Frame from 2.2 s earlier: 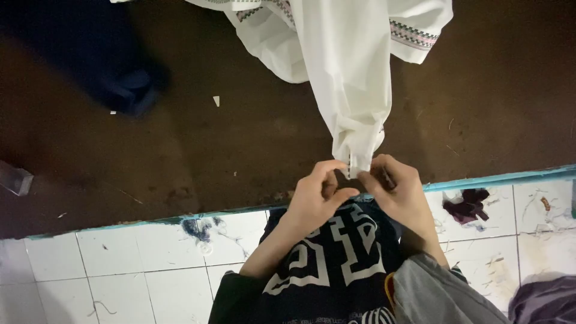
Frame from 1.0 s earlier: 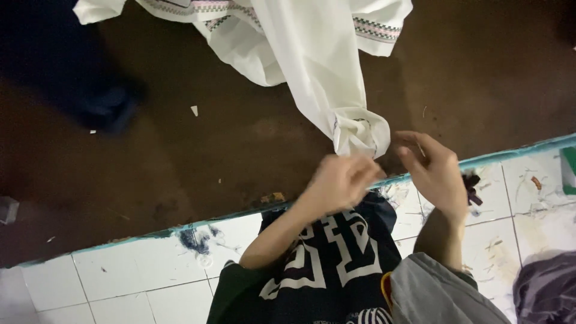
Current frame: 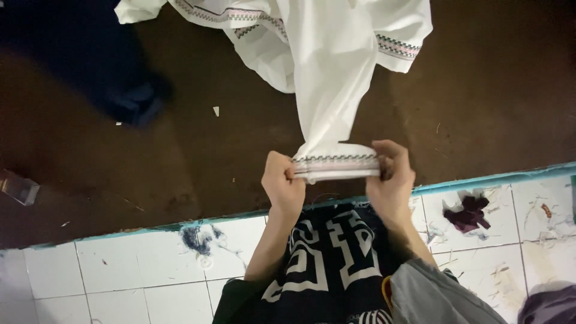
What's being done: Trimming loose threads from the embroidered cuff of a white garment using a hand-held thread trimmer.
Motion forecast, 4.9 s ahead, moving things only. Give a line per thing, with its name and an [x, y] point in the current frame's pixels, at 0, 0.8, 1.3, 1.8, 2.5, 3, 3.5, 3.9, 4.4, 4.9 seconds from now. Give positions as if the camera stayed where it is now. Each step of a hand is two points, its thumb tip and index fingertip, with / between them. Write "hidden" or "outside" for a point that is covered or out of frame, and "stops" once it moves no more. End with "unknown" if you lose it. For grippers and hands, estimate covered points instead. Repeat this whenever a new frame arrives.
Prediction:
small metal thread trimmer: [384, 167] [371, 182] [361, 185] hidden hidden [349, 201] [344, 205] [345, 200] [347, 211] [346, 201]
left hand: [288, 164]/[290, 180] [338, 235]/[339, 224] [318, 172]/[326, 168] [324, 178]/[327, 182] [318, 192]/[315, 184] [303, 195]/[305, 199] [313, 196]/[312, 204] [323, 199]/[319, 202] [305, 184]/[308, 186] [316, 190]/[316, 194]
right hand: [373, 166]/[375, 145] [344, 192]/[356, 173] [339, 184]/[342, 163] [345, 180]/[340, 180] [330, 220]/[322, 218] [343, 210]/[341, 191] [336, 209]/[334, 197] [320, 199]/[322, 188] [334, 216]/[335, 199] [331, 199]/[333, 193]

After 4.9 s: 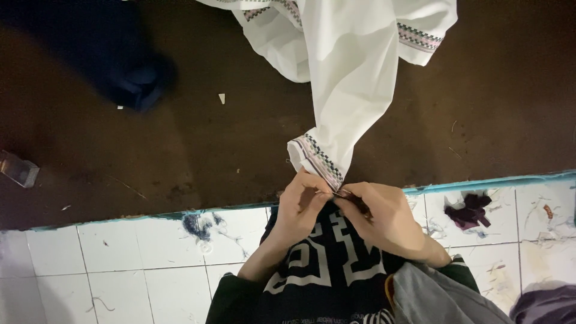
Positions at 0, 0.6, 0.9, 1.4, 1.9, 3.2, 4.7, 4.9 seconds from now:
small metal thread trimmer: [355, 201] [351, 202] [359, 202] [375, 201] [348, 182] [344, 185] [354, 198] [354, 194]
left hand: [325, 188]/[325, 193] [325, 194]/[322, 195] [320, 186]/[318, 191] [303, 176]/[305, 170] [314, 184]/[315, 178] [313, 182]/[313, 185] [311, 179]/[310, 181] [323, 172]/[320, 174]
right hand: [340, 199]/[341, 192] [338, 194]/[341, 191] [393, 195]/[370, 200] [359, 196]/[352, 172] [336, 184]/[340, 168] [334, 188]/[343, 176] [333, 182]/[326, 180] [335, 191]/[331, 191]

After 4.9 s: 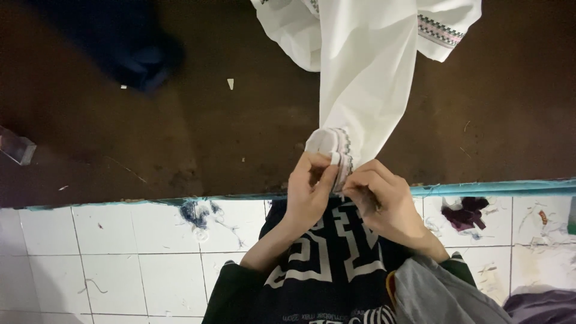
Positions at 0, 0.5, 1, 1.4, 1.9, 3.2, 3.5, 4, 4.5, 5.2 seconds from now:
small metal thread trimmer: [365, 189] [365, 180] [363, 177] [363, 182] [364, 176] [364, 182] [362, 183] [369, 188] [357, 185] hidden
left hand: [334, 164]/[331, 166] [325, 166]/[327, 145] [332, 172]/[329, 148] [329, 169]/[327, 149] [331, 172]/[329, 162] [332, 171]/[331, 170] [332, 172]/[330, 171] [332, 168]/[330, 169] [319, 159]/[315, 127] [310, 151]/[321, 144]
right hand: [346, 185]/[342, 184] [357, 184]/[364, 169] [356, 177]/[367, 171] [356, 183]/[365, 175] [353, 181]/[366, 170] [352, 181]/[362, 179] [348, 184]/[359, 179] [344, 169]/[340, 161] [336, 185]/[341, 175] [341, 211]/[333, 194]

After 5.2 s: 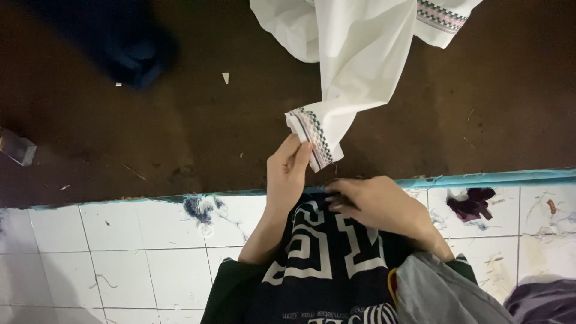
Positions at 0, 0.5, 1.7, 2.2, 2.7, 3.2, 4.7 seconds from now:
white garment with embroidered trim: [364, 40] [360, 38] [365, 41] [364, 32] [383, 63] [358, 88] [368, 58]
small metal thread trimmer: hidden hidden [372, 202] [371, 214] [369, 223] hidden hidden
left hand: [307, 145]/[318, 138] [315, 152]/[286, 109] [321, 154]/[330, 142] [281, 126]/[285, 106] [311, 168]/[301, 135] [311, 195]/[294, 160] [322, 173]/[326, 157]
right hand: [341, 205]/[332, 188] [335, 159]/[333, 159] [348, 186]/[333, 193] [355, 176]/[345, 169] [347, 218]/[350, 230] [357, 263]/[359, 276] [339, 193]/[351, 175]

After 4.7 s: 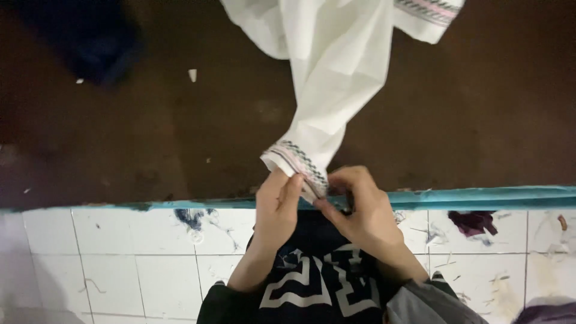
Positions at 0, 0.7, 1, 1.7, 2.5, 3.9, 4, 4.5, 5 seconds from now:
white garment with embroidered trim: [340, 38] [330, 41] [326, 36] [313, 39] [315, 42] [315, 48] [313, 47] [312, 40] [312, 41]
small metal thread trimmer: hidden [359, 210] [352, 199] [335, 193] [333, 191] [329, 197] [327, 195] [324, 197] [331, 198]
left hand: [297, 178]/[301, 159] [315, 190]/[318, 184] [308, 195]/[313, 191] [291, 192]/[287, 203] [293, 193]/[296, 201] [289, 195]/[295, 206] [289, 194]/[295, 206] [294, 197]/[300, 204] [288, 193]/[302, 198]
right hand: [319, 201]/[330, 179] [338, 212]/[357, 187] [335, 205]/[353, 182] [323, 201]/[335, 179] [321, 198]/[332, 179] [323, 203]/[334, 187] [321, 203]/[331, 185] [319, 207]/[327, 189] [320, 210]/[328, 187]

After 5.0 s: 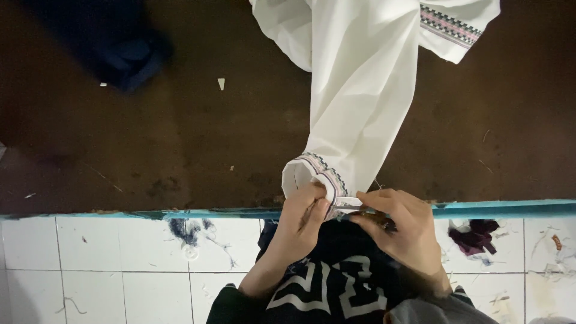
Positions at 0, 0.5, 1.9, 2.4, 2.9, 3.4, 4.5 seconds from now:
white garment with embroidered trim: [364, 56] [366, 57] [368, 59] [368, 48] [367, 44] stops
left hand: [324, 199]/[335, 205] [323, 198]/[332, 207] [327, 199]/[339, 200] [329, 199]/[337, 206] [327, 195]/[332, 201] [328, 196]/[334, 196] [329, 192]/[333, 165]
right hand: [350, 220]/[362, 197] [356, 216]/[363, 204] [356, 218]/[374, 206] [356, 219]/[375, 200] [354, 211]/[360, 197] [354, 214]/[361, 199] [354, 213]/[373, 198]

